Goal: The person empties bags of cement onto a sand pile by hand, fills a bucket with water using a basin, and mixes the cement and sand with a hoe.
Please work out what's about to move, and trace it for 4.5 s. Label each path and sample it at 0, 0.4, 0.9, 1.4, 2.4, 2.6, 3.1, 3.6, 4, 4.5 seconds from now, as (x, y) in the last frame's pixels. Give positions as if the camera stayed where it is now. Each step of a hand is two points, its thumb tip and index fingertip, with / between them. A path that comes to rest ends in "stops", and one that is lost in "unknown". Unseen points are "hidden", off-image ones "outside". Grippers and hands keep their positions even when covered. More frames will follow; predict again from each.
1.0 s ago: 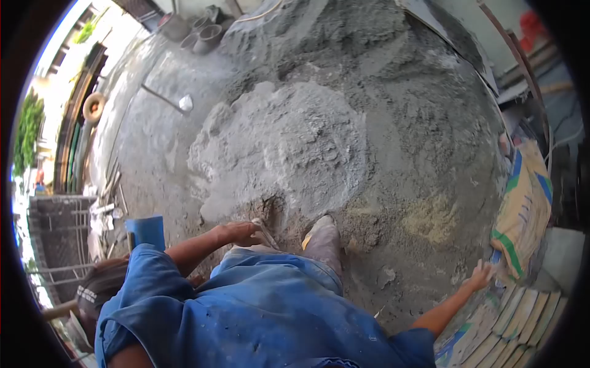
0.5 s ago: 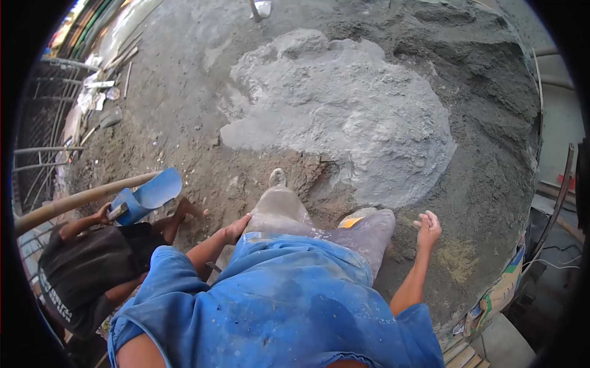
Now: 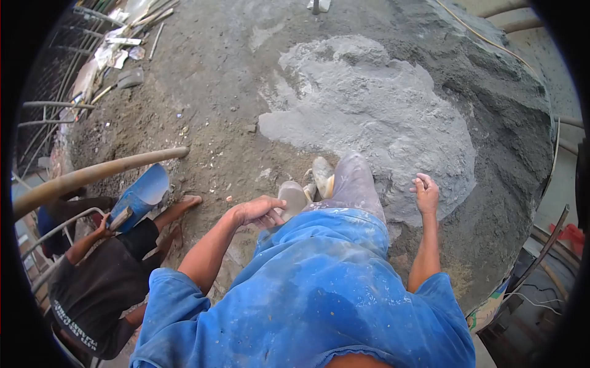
hoe with wooden handle: (317, 6) (317, 6) (317, 6) (317, 6) outside outside outside outside (349, 8) (372, 67)
left hand: (282, 206)/(283, 212) (219, 157)/(223, 163) (194, 105)/(206, 113) (194, 18)/(198, 25) outside outside outside outside outside outside
right hand: (418, 178)/(417, 174) (339, 134)/(339, 135) (283, 80)/(287, 92) (256, 32)/(268, 34) (304, 6)/(301, 12) outside/(306, 1) outside outside outside (418, 19)/(416, 22)

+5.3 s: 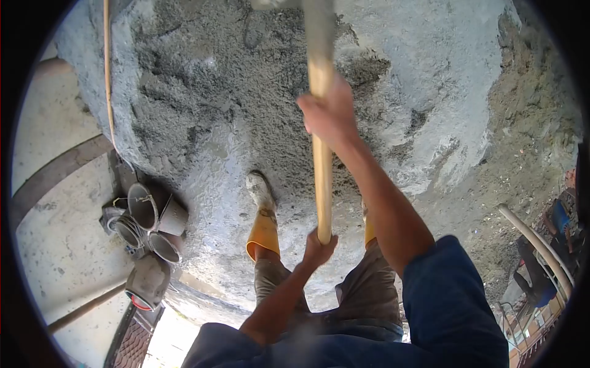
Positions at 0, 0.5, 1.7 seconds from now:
hoe with wooden handle: (320, 92) (356, 167) (386, 156)
left hand: (336, 234)/(329, 237) (377, 305)/(371, 306) (341, 250)/(337, 243)
right hand: (305, 96)/(316, 79) (350, 187)/(355, 177) (384, 124)/(385, 129)

